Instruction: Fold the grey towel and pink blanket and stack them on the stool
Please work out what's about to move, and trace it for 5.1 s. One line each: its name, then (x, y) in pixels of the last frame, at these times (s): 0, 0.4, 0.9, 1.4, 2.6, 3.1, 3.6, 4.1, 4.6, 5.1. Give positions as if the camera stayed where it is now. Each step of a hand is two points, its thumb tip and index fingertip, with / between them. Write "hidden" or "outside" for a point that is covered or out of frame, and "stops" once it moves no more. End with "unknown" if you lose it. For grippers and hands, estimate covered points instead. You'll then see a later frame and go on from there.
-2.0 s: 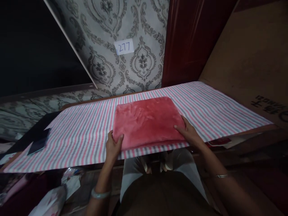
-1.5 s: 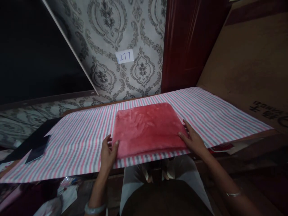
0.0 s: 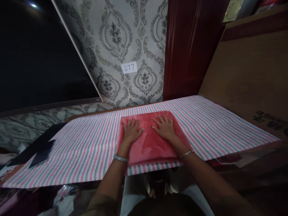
left hand: (142, 127)/(138, 119) (143, 130)/(139, 123) (137, 134)/(135, 126) (130, 138)/(131, 131) (123, 142)/(120, 136) (121, 133)/(115, 127) (121, 130)/(122, 128) (111, 128)/(110, 134) (123, 133)/(117, 130) (124, 137)/(122, 130)
right hand: (152, 125)/(154, 118) (153, 127)/(154, 121) (160, 133)/(160, 124) (173, 141)/(170, 131) (180, 138)/(179, 131) (173, 131)/(175, 125) (174, 133)/(174, 128) (174, 133)/(174, 129) (174, 132)/(173, 127) (175, 132)/(174, 126)

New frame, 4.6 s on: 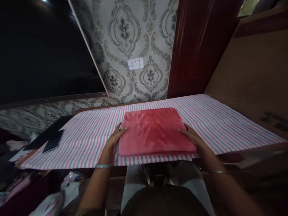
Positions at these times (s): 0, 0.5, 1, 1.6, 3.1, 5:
folded pink blanket: (154, 130) (155, 130) (153, 131) (153, 131) (151, 132) (172, 112)
left hand: (128, 127)/(121, 123) (129, 129)/(127, 124) (142, 110)/(138, 104) (143, 117)/(140, 113) (128, 129)/(126, 126) unknown
right hand: (177, 128)/(177, 123) (178, 128)/(178, 122) (156, 108)/(157, 102) (157, 115)/(157, 112) (179, 125)/(177, 118) (178, 122)/(177, 111)

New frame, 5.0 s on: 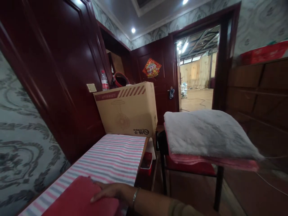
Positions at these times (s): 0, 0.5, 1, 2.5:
folded pink blanket: (74, 204) outside outside outside
right hand: (88, 209)/(87, 186) (102, 187)/(105, 155) (116, 214)/(120, 189) (117, 189)/(116, 186)

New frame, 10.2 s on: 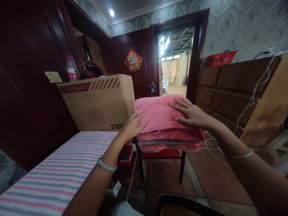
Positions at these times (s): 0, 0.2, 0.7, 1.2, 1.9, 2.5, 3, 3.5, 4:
left hand: (145, 124)/(145, 112) (146, 125)/(145, 112) (145, 120)/(152, 115) (146, 119)/(152, 115) (146, 116)/(151, 112) (145, 128)/(154, 122) (144, 132)/(146, 119) (140, 134)/(143, 126) (137, 138)/(139, 129)
right hand: (175, 117)/(171, 104) (176, 119)/(171, 105) (181, 118)/(172, 110) (170, 126)/(165, 120) (177, 128)/(167, 124) (180, 130)/(174, 129) (180, 127)/(175, 118) (179, 128)/(174, 121) (173, 128)/(168, 121)

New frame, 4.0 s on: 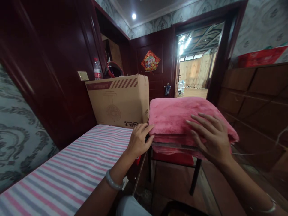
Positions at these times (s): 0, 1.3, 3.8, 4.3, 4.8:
left hand: (151, 135)/(154, 126) outside unknown
right hand: (191, 130)/(187, 122) (95, 206)/(83, 201) outside outside outside

